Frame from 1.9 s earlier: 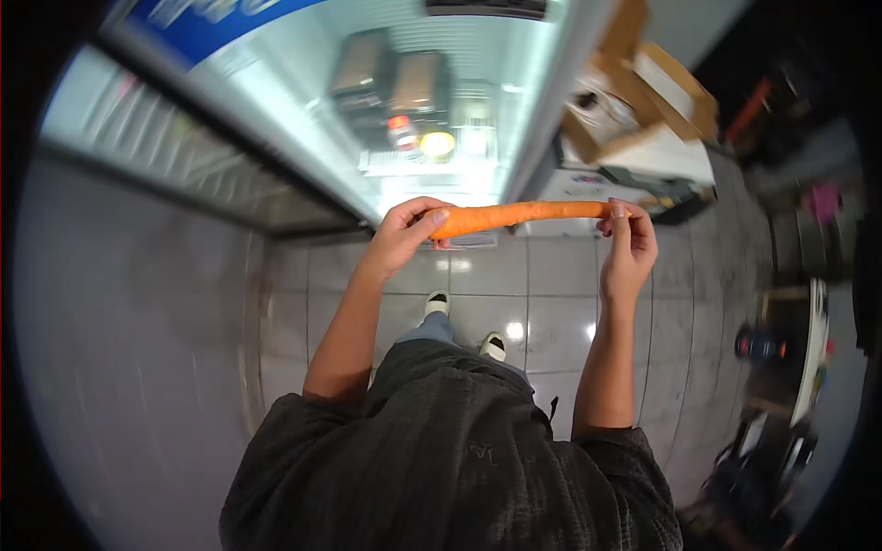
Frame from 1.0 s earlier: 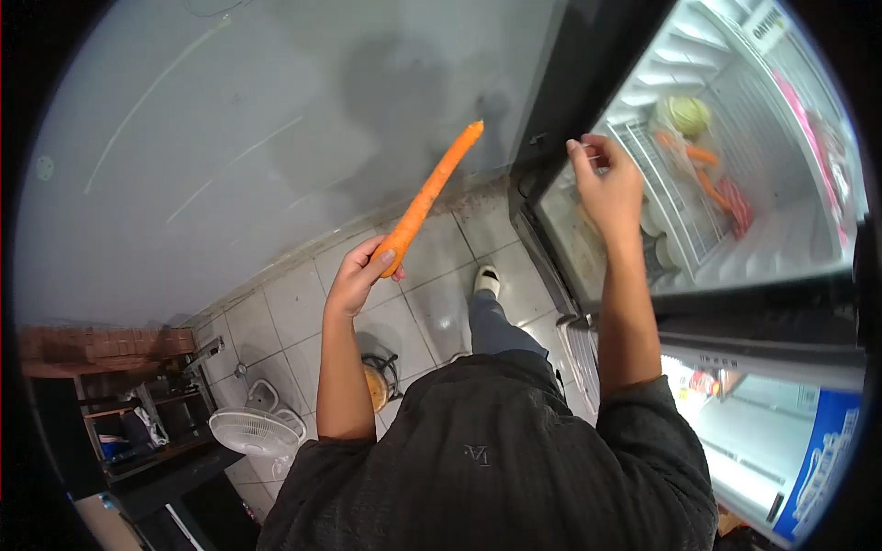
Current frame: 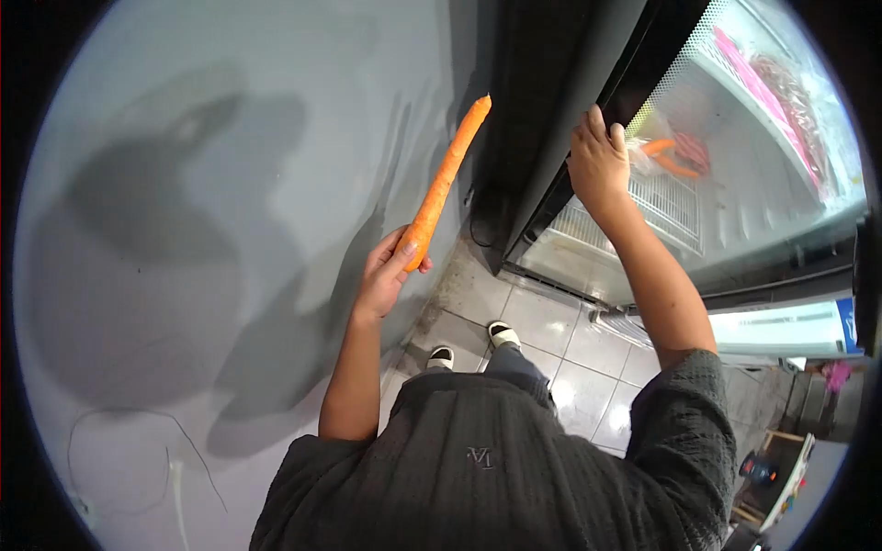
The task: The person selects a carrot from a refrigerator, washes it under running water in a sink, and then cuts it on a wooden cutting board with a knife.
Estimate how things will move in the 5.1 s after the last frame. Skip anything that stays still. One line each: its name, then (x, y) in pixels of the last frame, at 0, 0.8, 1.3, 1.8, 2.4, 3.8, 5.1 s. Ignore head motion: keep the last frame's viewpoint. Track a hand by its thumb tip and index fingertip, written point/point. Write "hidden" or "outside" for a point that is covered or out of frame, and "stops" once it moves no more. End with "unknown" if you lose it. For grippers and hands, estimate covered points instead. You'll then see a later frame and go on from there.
long slender carrot: (442, 182) (445, 201) (566, 280) (606, 337) (611, 266) (675, 93) (681, 90)
short tapered carrot: (675, 167) (675, 167) (675, 167) (675, 167) (675, 167) (675, 167) (679, 127)
black-framed glass refrigerator door: (703, 186) (725, 213) (771, 309) (772, 367) (753, 365) stops
left hand: (411, 242)/(424, 228) (412, 256)/(430, 241) (482, 289)/(502, 280) (522, 307)/(535, 312) (520, 273)/(531, 262) (603, 135)/(595, 127) (611, 135)/(601, 127)
right hand: (580, 150)/(583, 131) (555, 273)/(562, 267) (670, 461)/(672, 480) (693, 522)/(688, 531) (649, 311)/(661, 300) (659, 110)/(652, 112) (691, 136)/(692, 138)

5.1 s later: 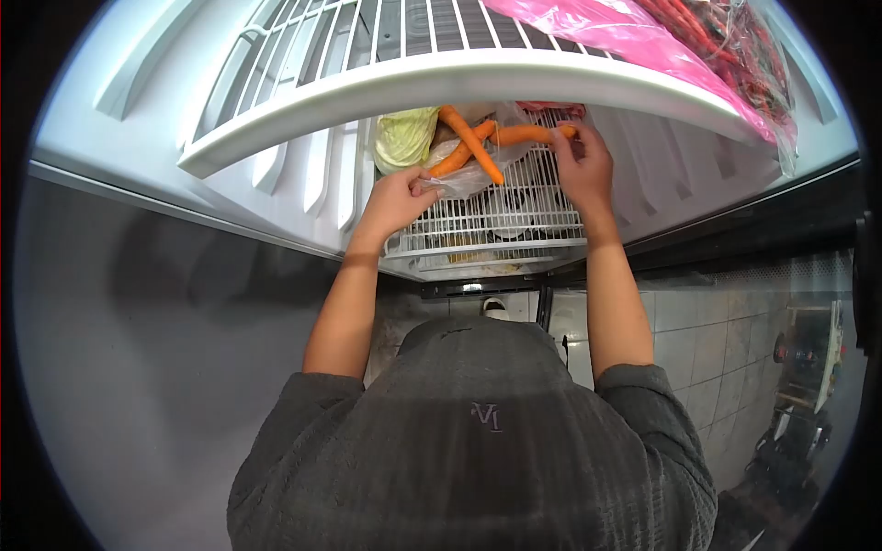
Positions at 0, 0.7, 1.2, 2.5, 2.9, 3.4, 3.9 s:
thick bumpy carrot: (459, 154) (459, 154) (459, 154) (483, 163) (493, 170) (559, 192) (517, 192)
short tapered carrot: (529, 134) (526, 164) (501, 174) (497, 152) stops
left hand: (438, 194)/(425, 186) (458, 174)/(470, 173) (455, 203)/(452, 167) (457, 179)/(459, 161) (469, 190)/(476, 162) (452, 190)/(452, 166) (468, 187)/(477, 178)
right hand: (554, 134)/(559, 131) (585, 158)/(572, 145) (548, 154)/(542, 144) (519, 142)/(525, 144) (498, 184)/(499, 159) (600, 175)/(592, 172) (587, 179)/(568, 181)

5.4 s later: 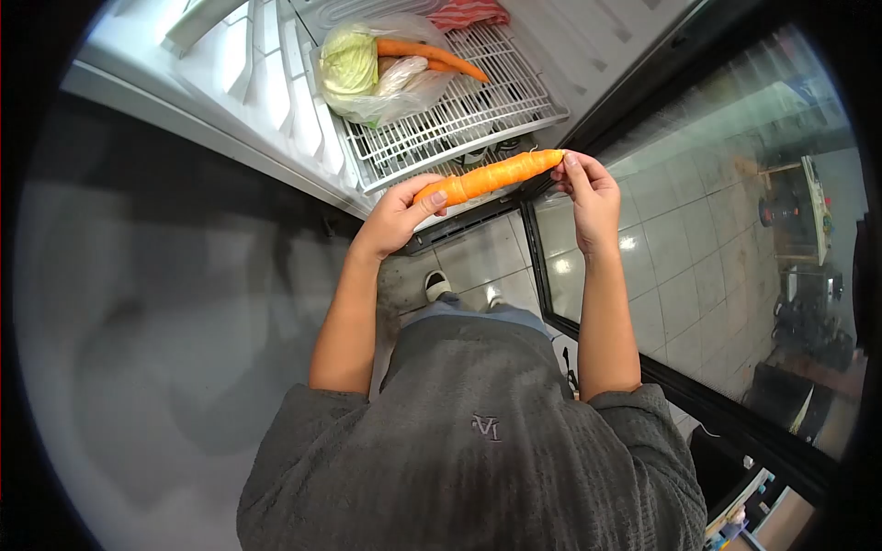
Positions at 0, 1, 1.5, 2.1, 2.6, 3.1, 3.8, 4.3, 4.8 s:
long slender carrot: (433, 54) (433, 54) (433, 54) (433, 54) (433, 54) (433, 54) (433, 54) (421, 46) (549, 50)
thick bumpy carrot: (489, 176) (504, 352) (507, 409) (542, 379) (529, 353) (464, 360) (408, 226) (401, 109) (403, 47)
black-framed glass refrigerator door: (710, 248) (710, 248) (710, 248) (710, 248) (720, 231) (704, 215) stops
left hand: (444, 194)/(455, 190) (483, 399)/(469, 372) (476, 441)/(469, 421) (506, 429)/(507, 405) (495, 414)/(496, 385) (423, 426)/(422, 399) (367, 279)/(362, 259) (372, 136)/(365, 134) (408, 72)/(395, 52)
right hand: (571, 156)/(560, 153) (579, 342)/(574, 325) (570, 417)/(573, 400) (679, 444)/(690, 449) (709, 424)/(728, 414) (668, 437)/(679, 454) (497, 110)/(505, 93) (457, 64)/(468, 59) (591, 80)/(590, 81)

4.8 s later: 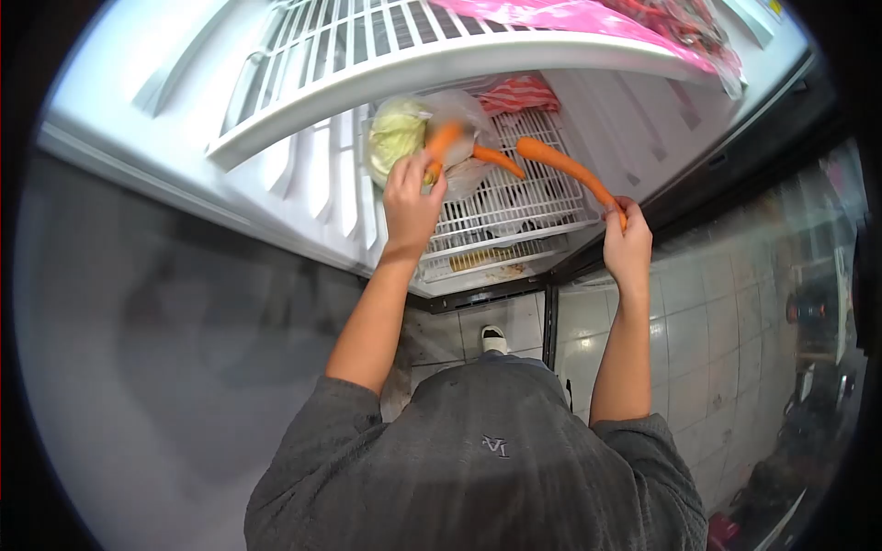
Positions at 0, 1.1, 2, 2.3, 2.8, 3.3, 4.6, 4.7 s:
long slender carrot: (575, 169) (460, 311) (386, 503) (353, 507) (345, 504) (357, 522) (706, 434) (725, 420)
thick bumpy carrot: (441, 143) (450, 160) stops
black-framed glass refrigerator door: (717, 331) (717, 331) (680, 365) (592, 336) (484, 361) stops
left hand: (439, 175)/(429, 155) (369, 314)/(388, 301) (307, 513)/(317, 500) (285, 524)/(292, 512) (284, 524)/(291, 510) (294, 507)/(305, 493) (684, 395)/(681, 390) (707, 383)/(703, 377)
right hand: (612, 204)/(614, 201) (598, 373)/(608, 362) outside outside (436, 536)/(432, 518) (428, 541)/(433, 527) (710, 459)/(715, 452) (726, 446)/(730, 441)

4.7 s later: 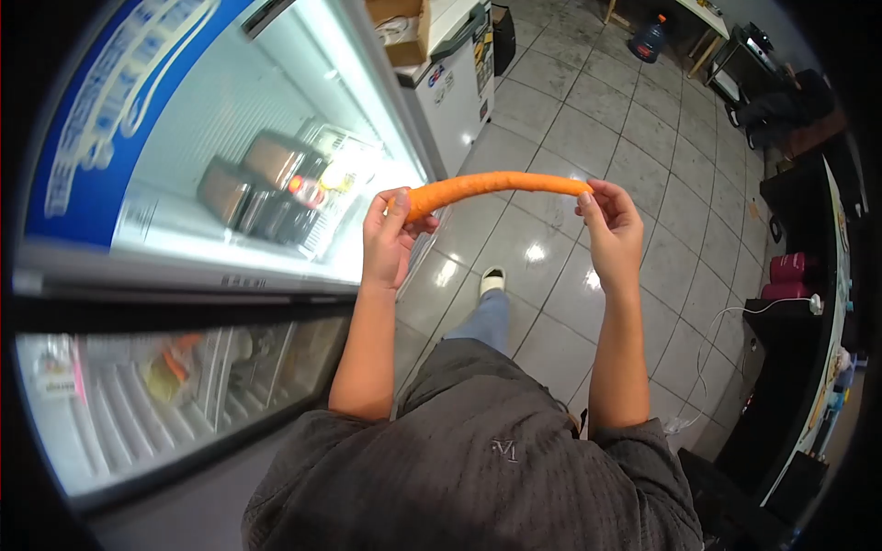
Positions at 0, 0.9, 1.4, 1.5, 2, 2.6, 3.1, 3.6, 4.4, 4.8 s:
long slender carrot: (493, 180) outside outside outside outside outside outside outside outside outside
left hand: (399, 193)/(408, 192) outside outside outside outside outside outside outside outside outside
right hand: (584, 196)/(587, 185) (657, 3)/(656, 4) outside outside outside outside outside outside outside outside

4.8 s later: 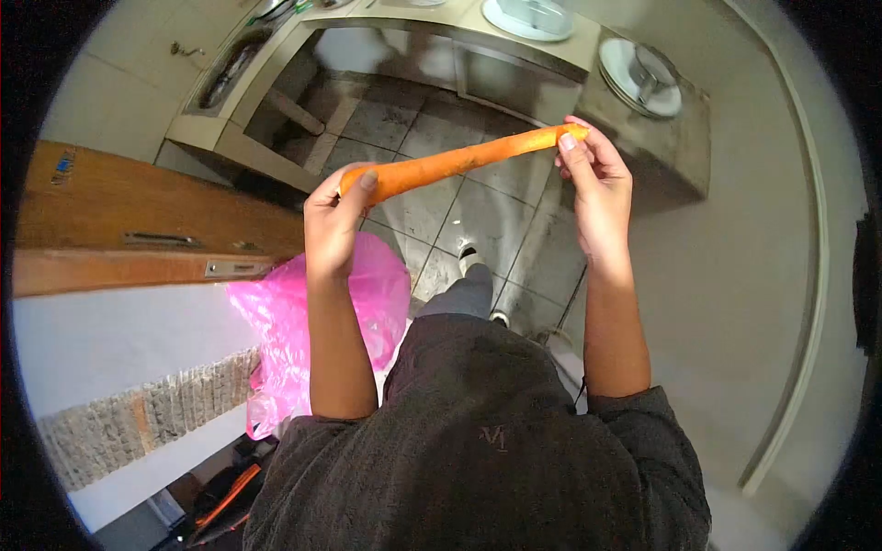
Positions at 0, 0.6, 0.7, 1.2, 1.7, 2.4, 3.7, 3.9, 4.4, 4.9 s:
long slender carrot: (462, 160) (325, 38) (310, 33) (266, 29) (215, 45) (202, 65) (215, 77) (216, 78) (229, 61) (241, 43)
left hand: (371, 173)/(376, 166) (278, 69)/(277, 71) (269, 64)/(267, 68) (235, 57)/(235, 64) (200, 67)/(198, 73) (187, 81)/(186, 87) (204, 80)/(201, 86) (206, 83)/(205, 90) (217, 74)/(217, 80) (231, 57)/(232, 62)
right hand: (564, 140)/(564, 119) outside outside outside (234, 14)/(236, 15) (182, 37)/(189, 34) (229, 62)/(229, 68) (224, 66)/(221, 73) (231, 50)/(232, 53) (242, 33)/(246, 31)

